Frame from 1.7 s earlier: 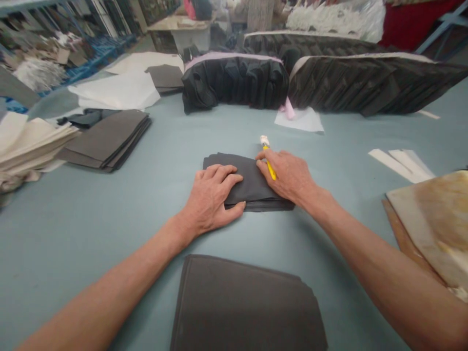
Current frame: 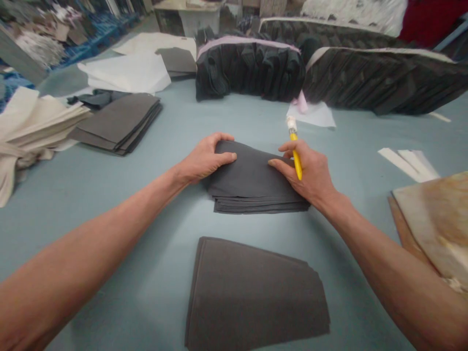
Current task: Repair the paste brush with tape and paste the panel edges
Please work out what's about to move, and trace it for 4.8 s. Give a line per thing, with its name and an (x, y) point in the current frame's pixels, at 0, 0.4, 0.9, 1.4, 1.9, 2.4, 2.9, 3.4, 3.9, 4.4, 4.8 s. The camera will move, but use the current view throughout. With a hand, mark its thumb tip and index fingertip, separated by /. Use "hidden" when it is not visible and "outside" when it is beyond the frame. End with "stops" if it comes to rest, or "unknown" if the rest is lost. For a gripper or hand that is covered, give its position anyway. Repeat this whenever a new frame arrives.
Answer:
yellow-handled paste brush: (295, 149) (300, 156) (293, 165) (294, 165) (294, 166) (290, 167) (298, 178) (309, 184) (338, 191) outside (306, 259)
stack of charcoal fabric panels: (254, 179) (257, 191) (255, 198) (255, 198) (255, 197) (254, 198) (252, 205) (257, 215) (260, 220) outside (248, 301)
stack of grey-brown tapered panels: (256, 294) (256, 294) (261, 293) (252, 291) (186, 298) (125, 254) (118, 259) stops
left hand: (238, 158)/(235, 143) (238, 166)/(236, 149) outside/(277, 289) (261, 347)/(280, 272) (181, 339)/(211, 266) (135, 275)/(152, 214) (224, 203)/(218, 144) (238, 207)/(240, 198) (243, 215)/(241, 194) outside/(211, 296) (217, 268)/(209, 241)
right hand: (271, 159)/(278, 152) (270, 167)/(281, 158) (267, 175)/(276, 165) (267, 176)/(276, 166) (267, 176)/(276, 166) (267, 177)/(275, 168) (268, 191)/(277, 180) (273, 200)/(282, 190) (287, 204)/(305, 190) outside/(335, 313) (273, 272)/(282, 252)

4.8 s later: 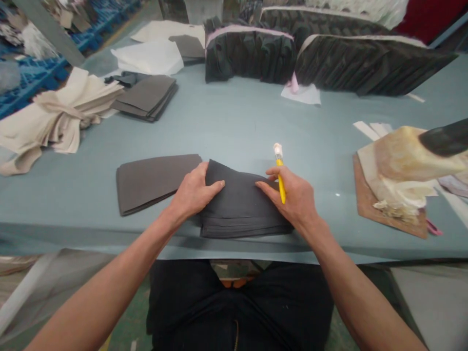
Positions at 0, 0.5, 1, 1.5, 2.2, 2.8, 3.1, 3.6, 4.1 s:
yellow-handled paste brush: (280, 174) (306, 188) (310, 190) (282, 176) (285, 185) (272, 172) (259, 179) (253, 180) (260, 170)
left hand: (225, 180)/(218, 173) (225, 180)/(212, 161) (218, 182)/(215, 162) (239, 176)/(244, 175) (246, 212)/(241, 177) (235, 228)/(239, 201) (236, 230)/(238, 202) (231, 223)/(239, 204) (240, 228)/(236, 201)
right hand: (259, 181)/(266, 175) (285, 193)/(290, 184) (285, 196)/(294, 185) (270, 183)/(267, 178) (273, 190)/(271, 184) (261, 178)/(259, 172) (251, 179)/(247, 179) (245, 181)/(244, 185) (243, 174)/(245, 177)

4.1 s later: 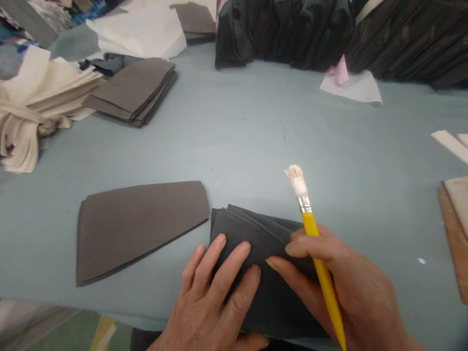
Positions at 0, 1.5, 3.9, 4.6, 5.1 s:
yellow-handled paste brush: (316, 250) (287, 223) hidden (266, 235) (287, 233)
stack of charcoal fabric panels: (267, 273) (277, 279) (265, 271) stops
left hand: (265, 325)/(257, 270) (263, 340)/(256, 280) (233, 309)/(246, 291) (239, 315)/(253, 289) (241, 313)/(253, 286)
right hand: (280, 251)/(281, 251) (264, 237)/(269, 226) unknown

